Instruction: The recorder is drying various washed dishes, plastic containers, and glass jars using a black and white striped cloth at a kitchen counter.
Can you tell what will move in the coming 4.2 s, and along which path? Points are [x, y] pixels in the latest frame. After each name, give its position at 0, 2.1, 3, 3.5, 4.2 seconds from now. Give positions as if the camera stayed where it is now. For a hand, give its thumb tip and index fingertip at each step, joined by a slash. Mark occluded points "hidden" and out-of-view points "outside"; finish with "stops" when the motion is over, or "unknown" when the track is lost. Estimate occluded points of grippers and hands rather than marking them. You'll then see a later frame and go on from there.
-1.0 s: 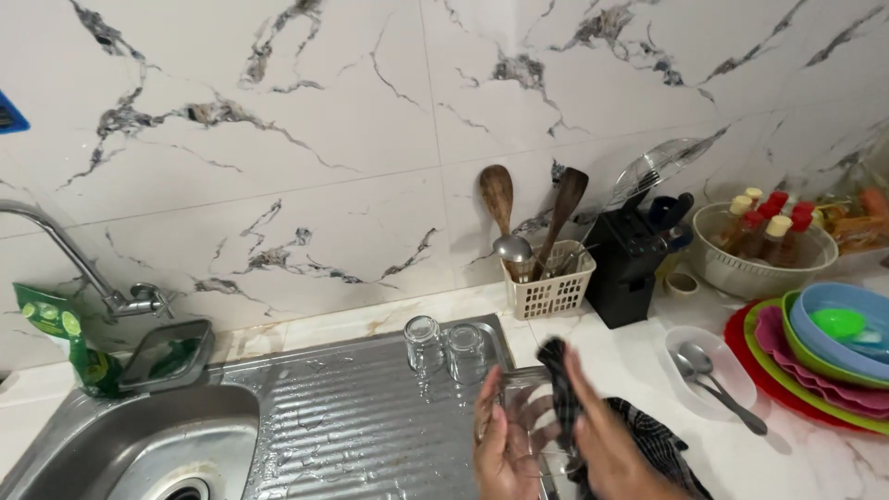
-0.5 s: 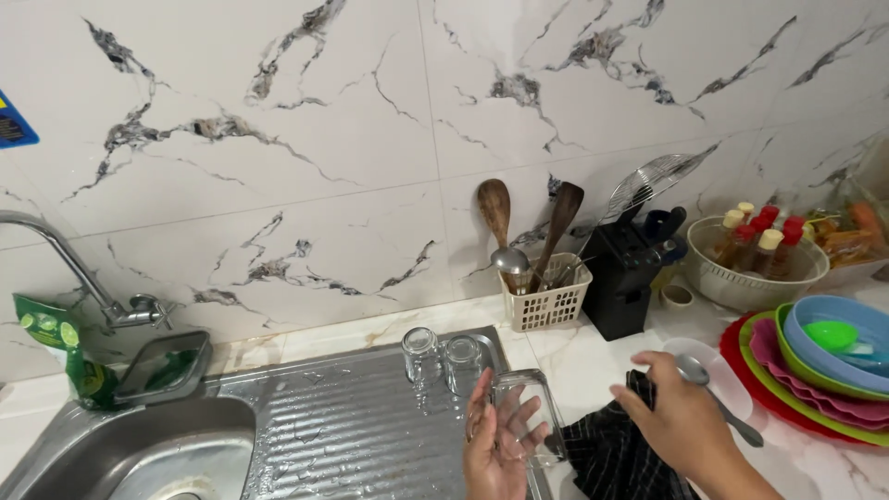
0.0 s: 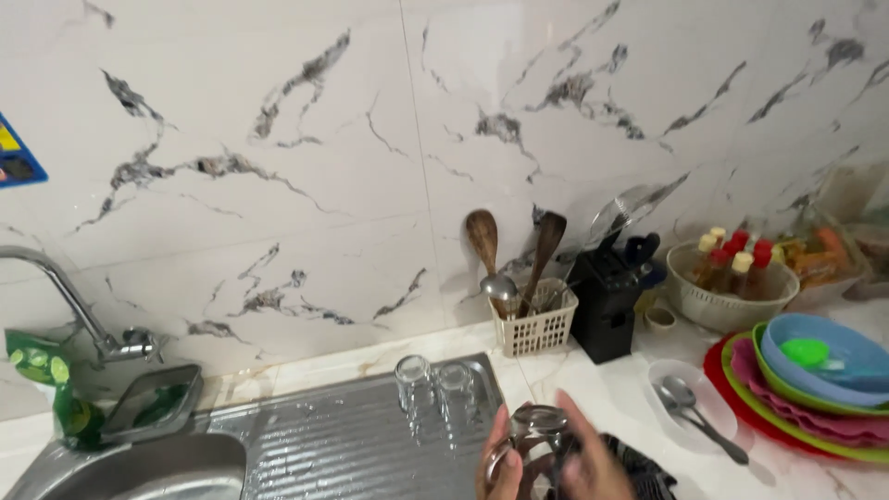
black and white striped cloth: [632, 472] [629, 475] outside outside outside
clear glass mug: [538, 447] hidden [526, 486] [551, 478] [554, 496]
right hand: [568, 447]/[564, 398] [536, 465]/[539, 411] [554, 463]/[538, 406] [583, 415]/[577, 426] [546, 477]/[541, 416]

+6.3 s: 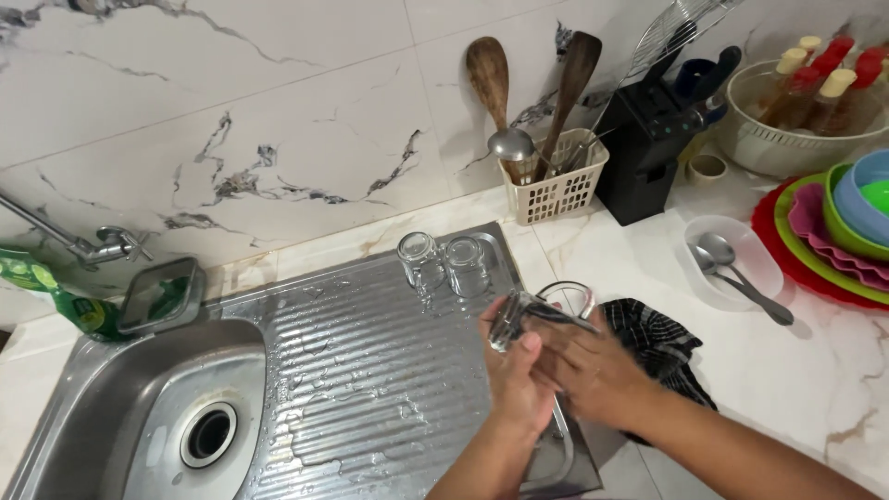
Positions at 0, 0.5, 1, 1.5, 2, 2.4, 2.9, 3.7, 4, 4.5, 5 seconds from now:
black and white striped cloth: [649, 354] [644, 358] [654, 360] [653, 397] [653, 391] [647, 376] [645, 376] [642, 363] [651, 403] [655, 396] [665, 365]
clear glass mug: [542, 331] [547, 339] [558, 329] [576, 333] [580, 336] [578, 348] [584, 359] [589, 386] [582, 369] [584, 371] [575, 332]
left hand: [525, 334]/[505, 297] [535, 350]/[516, 300] [510, 332]/[539, 309] [531, 344]/[544, 292] [552, 341]/[549, 301] [570, 354]/[553, 309] [567, 365]/[561, 329] [567, 379]/[562, 373] [541, 349]/[559, 345] [542, 339]/[555, 358] [511, 314]/[528, 337]
right hand: [556, 379]/[528, 341] [552, 411]/[535, 357] [576, 378]/[552, 347] [593, 376]/[568, 349] [588, 388]/[584, 366] [579, 399]/[570, 352] [585, 410]/[583, 375] [593, 438]/[576, 397] [625, 350]/[623, 337] [659, 350]/[653, 354] [590, 383]/[555, 368]

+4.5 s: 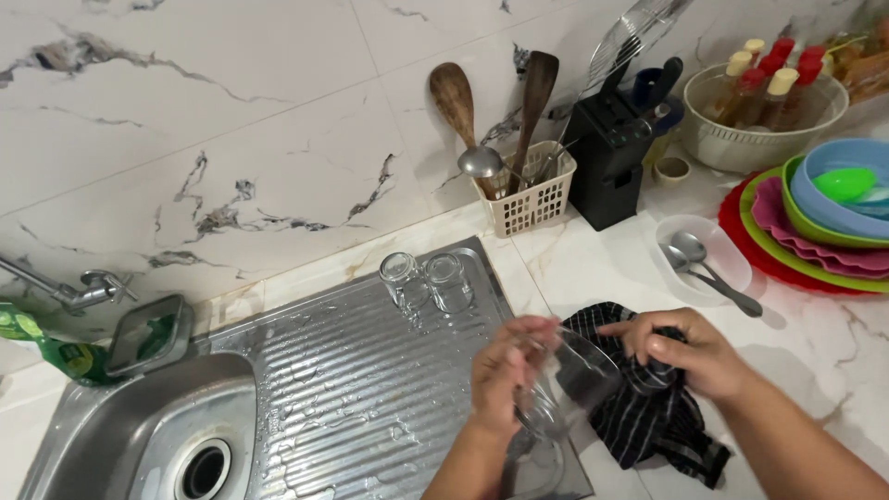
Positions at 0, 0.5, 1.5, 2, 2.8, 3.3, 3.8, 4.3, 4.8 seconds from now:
black and white striped cloth: [642, 400] [647, 369] [634, 384] [634, 384] [624, 362] [609, 397] [571, 414] [550, 398] [569, 422]
clear glass mug: [563, 382] [553, 343] [609, 256] [590, 256] stops
clear glass mug: [403, 281] [403, 281] [403, 281] [403, 281] [401, 314] [444, 392] [460, 399] [492, 441] [476, 380]
left hand: [520, 354]/[535, 371] [491, 331]/[509, 352] [426, 321]/[422, 309] [389, 326]/[357, 317] [377, 319]/[390, 320] [409, 408]/[427, 375] [439, 407]/[450, 345] [467, 411]/[473, 397] [435, 370]/[448, 375]
right hand: [634, 355]/[630, 359] [572, 393]/[535, 381] [599, 279]/[613, 225] [593, 281]/[608, 223] [663, 356]/[674, 332] [593, 369]/[621, 355] [483, 403]/[471, 349] [500, 401]/[473, 361] [484, 461]/[458, 435]

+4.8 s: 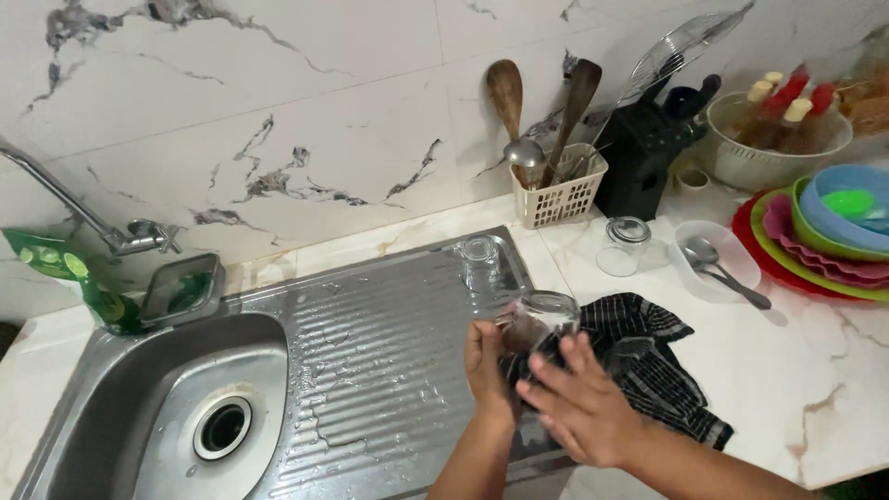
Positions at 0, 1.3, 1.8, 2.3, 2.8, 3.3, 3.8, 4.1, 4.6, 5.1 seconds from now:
black and white striped cloth: [636, 364] [638, 379] [618, 343] [631, 352] [643, 360] [635, 366] [634, 363] [650, 362] [633, 376] [645, 364]
clear glass mug: [538, 333] [533, 350] [586, 312] [545, 355] [546, 365] [565, 357] [562, 368] [558, 365] [493, 326] [528, 329]
left hand: [493, 327]/[503, 333] [494, 327]/[512, 329] [538, 340]/[535, 314] [519, 369]/[537, 300] [545, 388]/[551, 317] [560, 381]/[555, 316] [569, 387]/[559, 327] [573, 383]/[551, 316] [456, 320]/[481, 296] [488, 322]/[523, 309]
right hand: [549, 402]/[531, 374] [595, 427]/[596, 333] [613, 324]/[630, 284] [579, 345]/[571, 290] [601, 370]/[583, 318] [610, 317]/[612, 331] [585, 338]/[570, 312] [597, 343]/[590, 316] [596, 360]/[609, 370] [534, 435]/[531, 342]

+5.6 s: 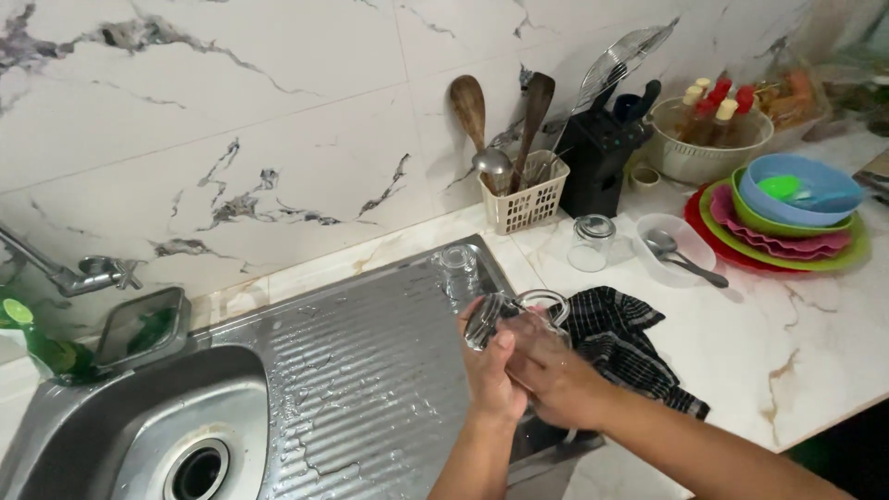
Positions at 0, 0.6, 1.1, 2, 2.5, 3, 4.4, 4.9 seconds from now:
black and white striped cloth: [614, 347] [610, 348] [590, 364] [572, 397] [641, 330] [599, 370] [619, 361] [642, 345]
clear glass mug: [511, 331] [508, 333] [481, 325] [501, 333] [476, 321] [537, 340] [568, 335] [573, 330]
left hand: [501, 335]/[483, 297] [492, 334]/[481, 302] [455, 319]/[469, 303] [463, 328]/[490, 312] [455, 329]/[485, 328] [506, 330]/[532, 319] [508, 333]/[528, 300] [535, 339]/[540, 302]
right hand: [525, 381]/[497, 348] [558, 407]/[513, 358] [605, 376]/[612, 310] [532, 416]/[522, 367] [670, 328]/[636, 287] [601, 383]/[585, 363] [594, 374]/[573, 351] [595, 359]/[566, 341]

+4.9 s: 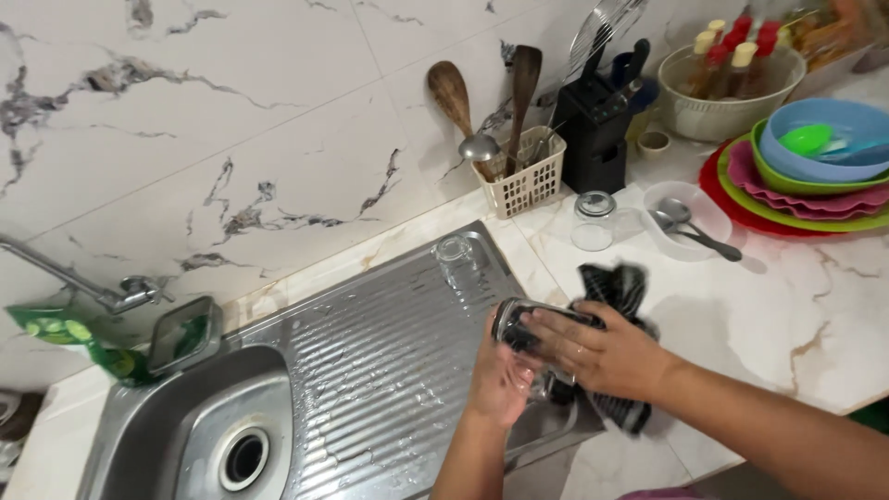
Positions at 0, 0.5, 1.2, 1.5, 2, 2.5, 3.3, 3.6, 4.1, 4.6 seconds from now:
black and white striped cloth: [608, 347] [604, 392] [607, 373] [619, 378] [652, 371] [693, 338] [704, 327] [713, 317] [708, 305] [670, 332]
clear glass mug: [539, 335] [549, 332] [570, 325] [584, 329] [589, 340] [528, 255] [540, 220] [545, 216] stops
left hand: [494, 349]/[510, 305] [557, 367]/[513, 284] [559, 350]/[535, 303] [588, 376]/[551, 294] [591, 374]/[561, 304] [549, 267]/[506, 231] [566, 219]/[530, 199] [569, 214]/[528, 194] [562, 224]/[518, 183] [484, 259]/[424, 250]
right hand: [562, 362]/[531, 347] [585, 373]/[568, 352] [584, 361]/[580, 329] [595, 373]/[601, 342] [636, 377]/[650, 343] [642, 300]/[655, 282] [644, 309]/[646, 292] [646, 311]/[649, 295] [648, 337]/[658, 324] [627, 368]/[638, 353]

